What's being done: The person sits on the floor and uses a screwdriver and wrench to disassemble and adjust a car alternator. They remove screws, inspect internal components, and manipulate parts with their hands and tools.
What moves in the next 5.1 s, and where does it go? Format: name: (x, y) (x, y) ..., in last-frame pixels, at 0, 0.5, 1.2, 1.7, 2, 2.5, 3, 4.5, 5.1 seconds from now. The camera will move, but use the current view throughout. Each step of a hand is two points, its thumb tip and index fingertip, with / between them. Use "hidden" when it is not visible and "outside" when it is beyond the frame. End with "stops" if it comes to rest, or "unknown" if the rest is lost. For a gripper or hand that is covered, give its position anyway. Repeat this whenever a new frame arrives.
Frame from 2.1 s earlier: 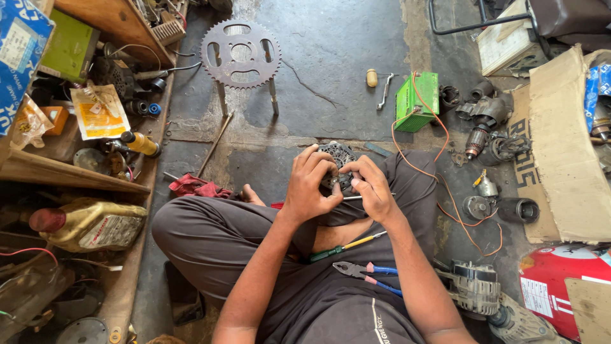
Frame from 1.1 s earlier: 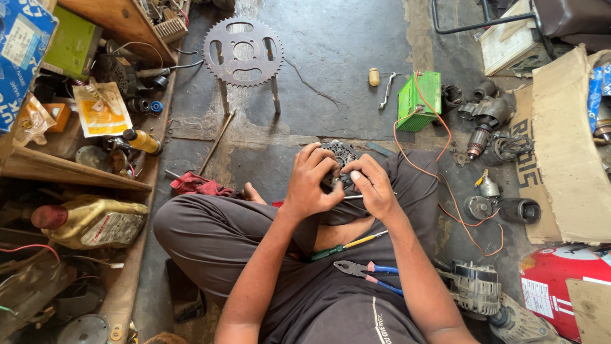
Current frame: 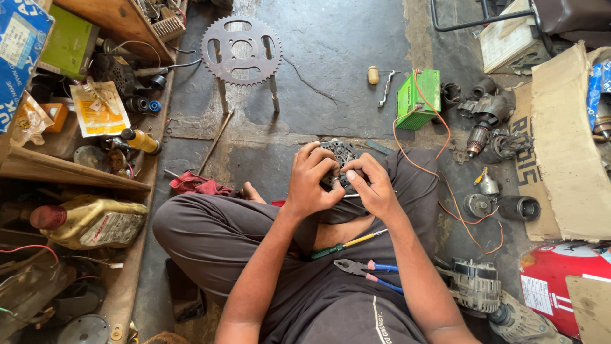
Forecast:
right hand: (349, 174)/(347, 170) (347, 174)/(347, 171) (346, 177)/(347, 172) (346, 177)/(347, 172) (346, 177)/(347, 171) (346, 178)/(347, 172) (346, 178)/(348, 172) (336, 185)/(337, 174) (341, 185)/(344, 177)

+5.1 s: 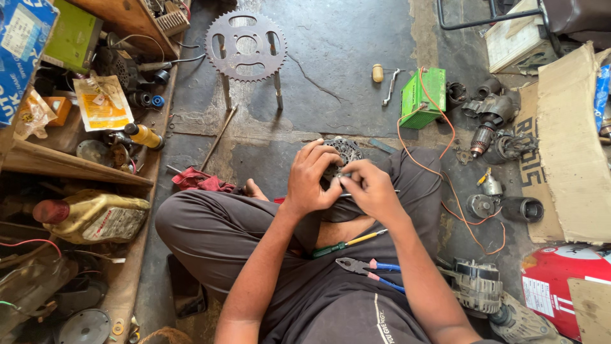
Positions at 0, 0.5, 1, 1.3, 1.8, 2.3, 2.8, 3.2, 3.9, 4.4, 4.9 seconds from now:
grey car alternator with exposed rear: (341, 161) (343, 166) (342, 170) (341, 171) (335, 170) (335, 170) (335, 170) (335, 170) (327, 169) (324, 168) (324, 165)
long silver ring wrench: hidden hidden hidden hidden hidden hidden hidden hidden (464, 215) (367, 187) (367, 180)
long red-handled screwdriver: (346, 195) (346, 195) (346, 195) (346, 195) (346, 195) (339, 201) (329, 222) (325, 228) stops
left hand: (339, 180)/(338, 162) (340, 183)/(337, 170) (341, 188)/(336, 179) (340, 191)/(336, 181) (285, 169)/(300, 155) (168, 159)/(179, 148) (240, 183)/(228, 177) (251, 168)/(240, 165) (320, 191)/(316, 145) (322, 195)/(317, 148) (323, 194)/(324, 174)
right hand: (344, 182)/(348, 174) (361, 256)/(361, 248) (381, 234)/(383, 228) (386, 289)/(389, 278) (376, 226)/(377, 213) (355, 212)/(357, 208) (336, 262)/(332, 251) (423, 233)/(423, 227) (468, 206)/(476, 208) (359, 190)/(358, 178) (359, 188)/(355, 176)

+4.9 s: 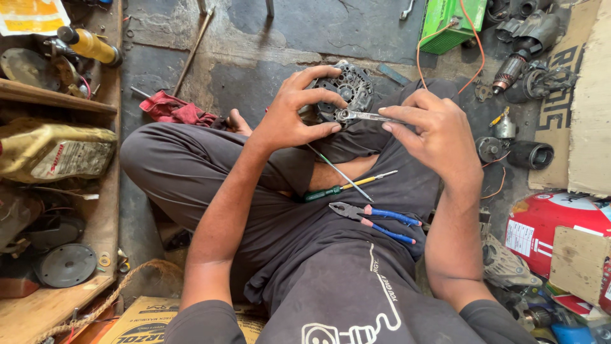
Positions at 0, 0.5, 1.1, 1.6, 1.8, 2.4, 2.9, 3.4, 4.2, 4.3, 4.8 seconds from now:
long silver ring wrench: (396, 118) (402, 113) (390, 155) (378, 160) (377, 161) (342, 167) (395, 142) (359, 167) (393, 147) (389, 153) (366, 168)
right hand: (384, 127)/(382, 112) (384, 119)/(381, 108) (381, 150)/(378, 131) (371, 147)/(359, 138) (368, 146)/(355, 139) (345, 156)/(335, 150) (383, 138)/(368, 128) (356, 150)/(354, 144) (381, 140)/(361, 131) (377, 144)/(358, 139) (364, 153)/(349, 151)

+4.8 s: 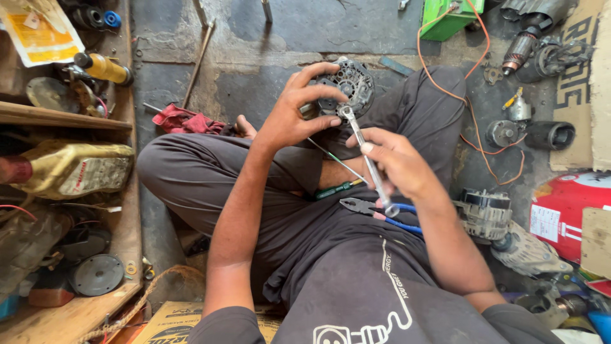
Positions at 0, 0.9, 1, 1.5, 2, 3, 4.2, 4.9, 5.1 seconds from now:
long silver ring wrench: (368, 161) (378, 155) (363, 160) (383, 152) (384, 151) (383, 152) (381, 155) (355, 164) (331, 163)
right hand: (365, 146)/(351, 145) (368, 140)/(356, 147) (361, 143)/(346, 145) (370, 138)/(354, 138) (373, 140)/(367, 125) (374, 141)/(364, 124) (374, 140)/(370, 128) (352, 141)/(351, 128) (339, 146)/(346, 128)

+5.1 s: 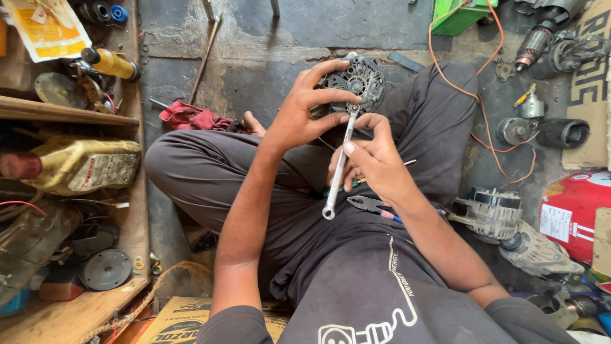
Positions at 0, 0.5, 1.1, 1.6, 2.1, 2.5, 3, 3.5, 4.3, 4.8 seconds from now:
long silver ring wrench: (342, 161) (403, 142) (367, 161) (405, 139) (415, 93) (402, 142) (417, 114) (391, 69) (413, 111) (414, 83)
right hand: (350, 144)/(358, 125) (391, 131)/(383, 118) (366, 143)/(368, 114) (392, 129)/(376, 115) (401, 102)/(389, 91) (380, 132)/(375, 119) (394, 116)/(384, 106) (388, 86)/(375, 91) (389, 111)/(386, 103) (380, 103)/(386, 91)

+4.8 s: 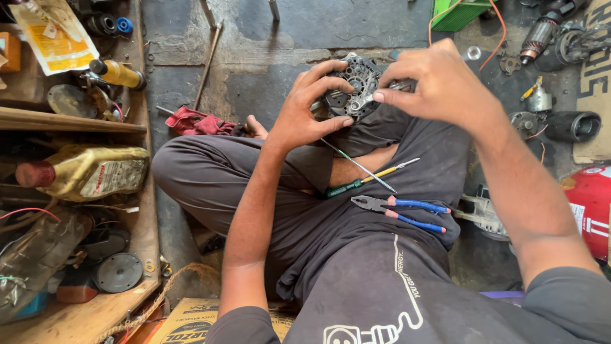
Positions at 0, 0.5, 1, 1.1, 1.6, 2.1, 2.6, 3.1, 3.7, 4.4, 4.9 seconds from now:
long silver ring wrench: (413, 80) (375, 59) (362, 61) (367, 61) (421, 103) (401, 62) (408, 69) (418, 102) (381, 67) (418, 116) (408, 65)
left hand: (348, 124)/(348, 90) (349, 126)/(348, 92) (351, 125)/(348, 89) (351, 124)/(346, 83) (350, 122)/(345, 81) (349, 122)/(345, 81) (351, 123)/(346, 82) (349, 122)/(344, 80) (351, 127)/(348, 78) (351, 124)/(346, 74) (349, 125)/(337, 61)
right hand: (380, 102)/(386, 89) (367, 93)/(370, 78) (361, 92)/(349, 65) (361, 93)/(353, 67) (376, 110)/(379, 98) (377, 97)/(377, 81) (371, 101)/(390, 80) (379, 105)/(382, 98) (366, 94)/(373, 74) (371, 110)/(379, 99) (371, 100)/(379, 89)

